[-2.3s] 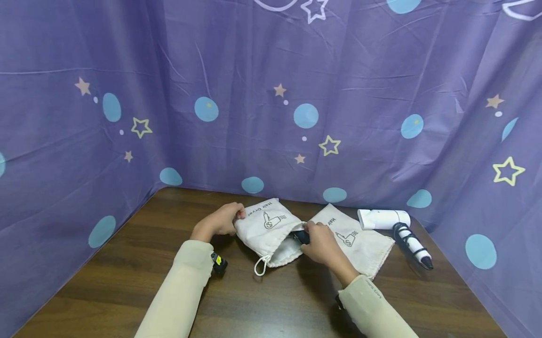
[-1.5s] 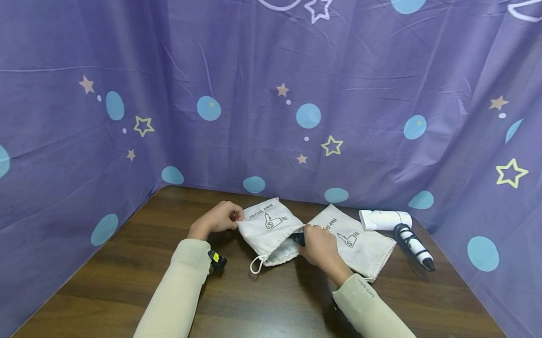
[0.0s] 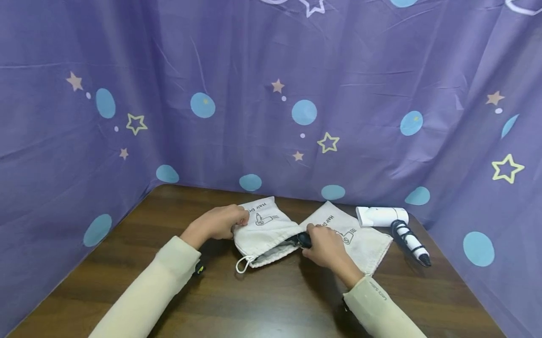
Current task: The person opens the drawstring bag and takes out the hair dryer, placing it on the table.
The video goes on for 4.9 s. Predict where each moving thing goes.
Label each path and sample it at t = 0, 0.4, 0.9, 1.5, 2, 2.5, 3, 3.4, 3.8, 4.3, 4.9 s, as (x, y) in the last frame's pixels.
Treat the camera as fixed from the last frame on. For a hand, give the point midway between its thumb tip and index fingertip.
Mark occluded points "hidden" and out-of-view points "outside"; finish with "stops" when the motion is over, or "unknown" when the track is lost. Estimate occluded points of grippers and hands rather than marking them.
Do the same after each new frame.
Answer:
white drawstring bag: (265, 232) (266, 232) (263, 232) (260, 233) (259, 233) (259, 235) (260, 235) (259, 236) (256, 237) (252, 237) (251, 238)
dark teal hair dryer: (296, 241) (296, 236) (292, 237) (290, 240) (289, 239) (290, 239) (290, 238) (289, 238) (288, 236) (286, 233) (285, 232)
left hand: (228, 230) (227, 236) (220, 235) (216, 235) (244, 222) (257, 213) (258, 210) (256, 209) (250, 208) (245, 210) (254, 212)

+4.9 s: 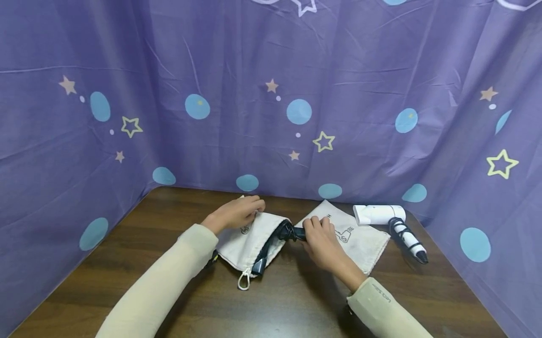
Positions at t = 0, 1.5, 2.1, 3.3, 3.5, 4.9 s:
white drawstring bag: (248, 238) (239, 239) (234, 240) (229, 238) (227, 236) (222, 233)
left hand: (251, 212) (253, 213) (243, 215) (249, 238) (250, 259) (236, 262)
right hand: (298, 236) (302, 236) (306, 236) (306, 235) (306, 236) (312, 235)

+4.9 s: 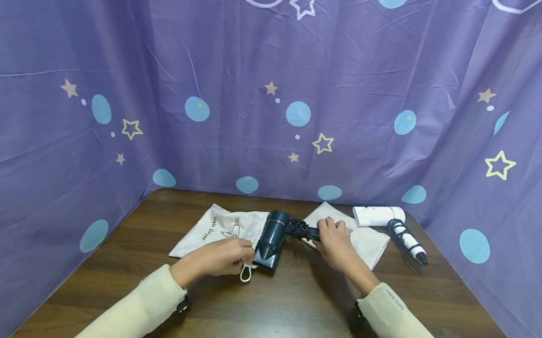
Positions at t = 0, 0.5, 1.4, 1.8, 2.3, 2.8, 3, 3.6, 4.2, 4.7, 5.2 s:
dark teal hair dryer: (283, 230) (290, 222) (292, 206) (288, 195) (279, 199) (276, 199) stops
right hand: (311, 236) (319, 230) (318, 219) (309, 212) (298, 213) (291, 213) (290, 214) (285, 215) (283, 221) stops

